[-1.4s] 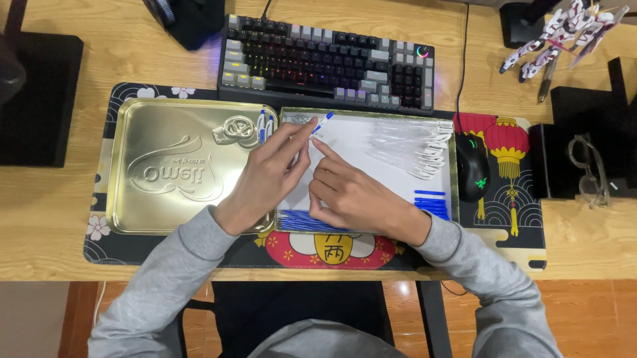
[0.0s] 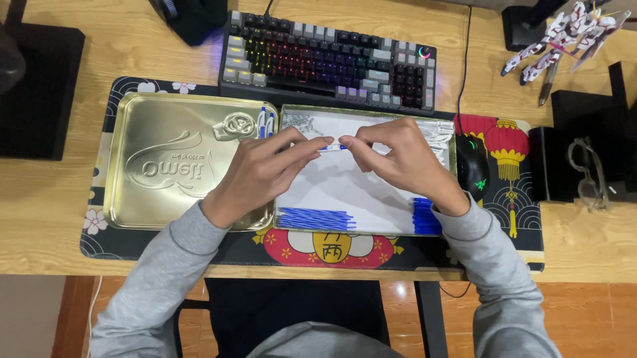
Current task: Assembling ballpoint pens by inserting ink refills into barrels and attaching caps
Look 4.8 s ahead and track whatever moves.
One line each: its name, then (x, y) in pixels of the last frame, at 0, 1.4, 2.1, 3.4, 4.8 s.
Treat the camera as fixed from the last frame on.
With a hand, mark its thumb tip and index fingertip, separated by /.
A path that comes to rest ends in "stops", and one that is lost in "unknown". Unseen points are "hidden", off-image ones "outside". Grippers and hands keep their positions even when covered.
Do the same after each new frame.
clear pen barrel with white clip: (320, 149) (310, 145) (307, 142) (291, 150) (271, 119)
blue pen plunger: (343, 147) (425, 207) hidden hidden hidden
blue ink refill: hidden hidden hidden (323, 162) (310, 209)
left hand: (313, 152)/(332, 143) (314, 151)/(325, 137) (309, 146)/(322, 133) (297, 151)/(304, 157) (268, 126)/(294, 110)
right hand: (344, 134)/(359, 169) (442, 212)/(429, 200) (443, 212)/(440, 199) (323, 176)/(311, 143) (311, 213)/(303, 202)

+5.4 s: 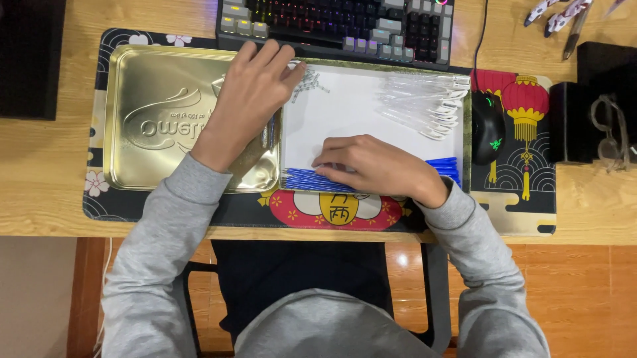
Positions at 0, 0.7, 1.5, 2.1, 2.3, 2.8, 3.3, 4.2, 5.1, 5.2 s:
clear pen barrel with white clip: (304, 91) (343, 116) (430, 84) (431, 84) (431, 84) (428, 82) (424, 80) (429, 83) hidden hidden
clear pen barrel with white clip: (268, 76) (268, 76) (268, 76) (268, 76) (268, 76) (268, 76) (268, 76) (267, 90) (254, 80) (255, 77)
left hand: (286, 66)/(293, 67) (336, 119)/(354, 90) (310, 109)/(313, 100) (308, 97)/(309, 84) (305, 101)/(308, 100) (225, 48)/(215, 73) (264, 88)/(243, 73) (268, 80)/(244, 76) (251, 77)/(245, 78) (250, 75)/(245, 76)
right hand: (318, 175)/(313, 171) (343, 125)/(344, 111) (458, 86)/(463, 82) (453, 91)/(464, 81) (454, 88)/(462, 81) (460, 74)/(460, 73) (459, 73)/(455, 77) (474, 63)/(444, 82) (417, 87)/(409, 58) (413, 85)/(407, 58)

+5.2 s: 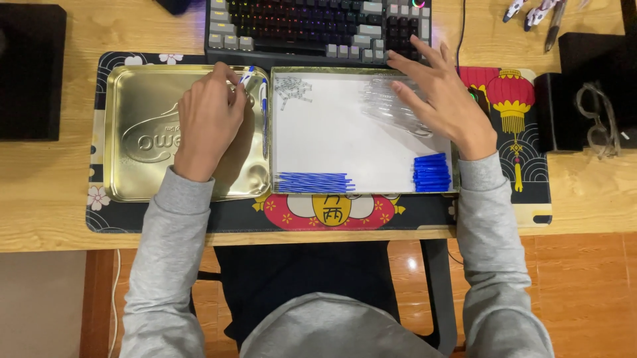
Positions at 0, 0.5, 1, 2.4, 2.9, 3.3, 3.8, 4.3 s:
clear pen barrel with white clip: (240, 87) (252, 75) (275, 85) (313, 90) (318, 91) (320, 101) (324, 107) (326, 116)
blue pen plunger: (252, 69) (273, 53) (299, 65) (335, 69) (336, 70) (349, 94) (356, 102) (434, 142)
left hand: (237, 86)/(233, 87) (257, 73)/(263, 59) (277, 88)/(287, 71) (308, 106)/(323, 78) (308, 113)/(324, 77) (290, 116)/(331, 91) (287, 113)/(328, 98) (304, 121)/(336, 107)
right hand: (391, 84)/(385, 60) (392, 84)/(386, 61) (397, 78)/(389, 62) (308, 152)/(319, 155) (307, 144)/(319, 153) (350, 78)/(365, 85) (363, 110)/(373, 104) (447, 148)/(441, 136)

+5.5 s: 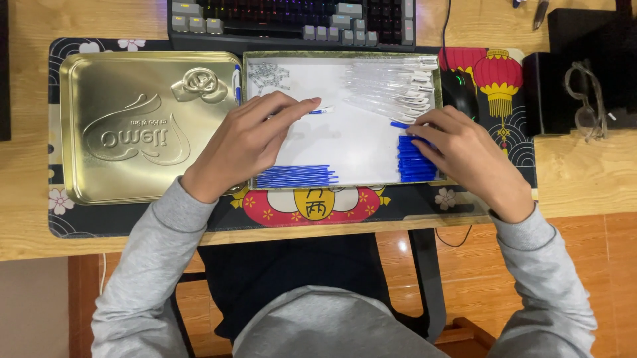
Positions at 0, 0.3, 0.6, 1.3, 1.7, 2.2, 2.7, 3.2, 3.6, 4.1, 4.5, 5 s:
clear pen barrel with white clip: (305, 113) (303, 113) (304, 114) (302, 113) (289, 117) (284, 108) (263, 84) (250, 79) (256, 83) (151, 31) (174, 38) (213, 58)
blue pen plunger: (401, 125) (403, 130) (411, 139) hidden hidden hidden hidden hidden hidden hidden hidden hidden
blue ink refill: hidden hidden hidden hidden (320, 127) (355, 152) (355, 152) (355, 152) (353, 158) (349, 156) (297, 161) (294, 157)
small metal spring: hidden hidden hidden hidden hidden (315, 113) (315, 91) hidden hidden hidden hidden hidden
left hand: (283, 115)/(314, 103) (282, 115)/(314, 101) (283, 118)/(314, 103) (281, 120)/(312, 108) (280, 117)/(300, 124) (264, 109)/(290, 112) (248, 89)/(267, 68) (239, 88)/(256, 61) (247, 91)/(262, 63) (151, 40)/(148, 8) (181, 50)/(169, 11) (222, 69)/(210, 26)
right hand: (417, 143)/(409, 130) (412, 135)/(414, 128) (414, 143)/(414, 135) (405, 133)/(410, 129) (321, 133)/(308, 108) (325, 118)/(311, 110) (322, 97)/(325, 91) (300, 98)/(308, 91) (350, 146)/(355, 149) (349, 154)/(353, 155) (300, 158)/(311, 159) (302, 146)/(299, 140)

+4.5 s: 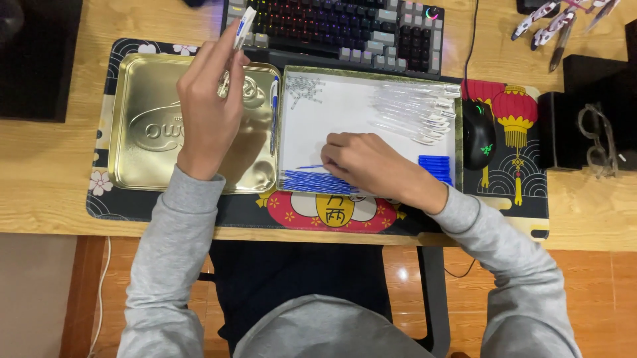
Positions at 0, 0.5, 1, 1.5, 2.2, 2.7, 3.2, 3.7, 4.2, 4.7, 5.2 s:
clear pen barrel with white clip: (237, 44) (267, 65) (332, 123) (424, 86) hidden hidden hidden hidden hidden hidden hidden
clear pen barrel with white clip: (274, 116) (274, 116) (274, 116) (274, 116) (274, 116) (274, 116) (274, 116) (273, 102) (261, 101) (291, 91) (313, 104)
blue pen plunger: (276, 78) (276, 78) (276, 78) (276, 78) (276, 78) (276, 78) (276, 78) (274, 77) (276, 81) (313, 65) (343, 80)
left hand: (240, 55)/(238, 21) (271, 75)/(270, 37) (336, 140)/(347, 111) (334, 154)/(322, 157) (332, 155)/(323, 157) (284, 89)/(288, 88) (264, 101)/(261, 95) (270, 101)/(266, 82) (261, 104)/(258, 92) (293, 91)/(300, 74) (314, 108)/(331, 87)
right hand: (326, 164)/(337, 166) (334, 151)/(330, 146) (363, 122)/(358, 121) (443, 88)/(449, 81) (395, 94)/(398, 62) (401, 91)/(399, 65) (404, 89)/(402, 66) (411, 87)/(405, 66) (416, 85)/(408, 72) (385, 116)/(379, 122) (313, 155)/(315, 155)

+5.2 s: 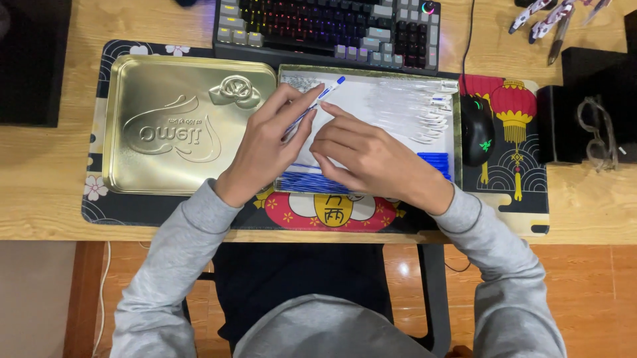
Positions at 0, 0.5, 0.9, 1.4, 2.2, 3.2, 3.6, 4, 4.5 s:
clear pen barrel with white clip: (311, 107) (305, 103) (311, 102) (319, 116) (320, 127) (329, 149) (326, 163) (310, 128) (289, 101)
blue pen plunger: (340, 81) (333, 72) (334, 75) (355, 103) (441, 146) (437, 156) hidden hidden hidden
blue ink refill: hidden hidden hidden hidden hidden hidden hidden (334, 131) (345, 108)
left hand: (312, 110)/(328, 88) (308, 105)/(319, 83) (308, 113)/(318, 89) (313, 119)/(327, 102) (320, 134)/(329, 120) (327, 154)/(333, 146) (326, 166)/(335, 159) (303, 130)/(316, 131) (277, 101)/(292, 99)
right hand: (312, 157)/(314, 157) (309, 153)/(312, 156) (300, 150)/(306, 150) (350, 114)/(348, 101) (458, 152)/(454, 143) (454, 180)/(450, 168) (399, 170)/(395, 159) (335, 143)/(328, 127) (358, 116)/(349, 110)

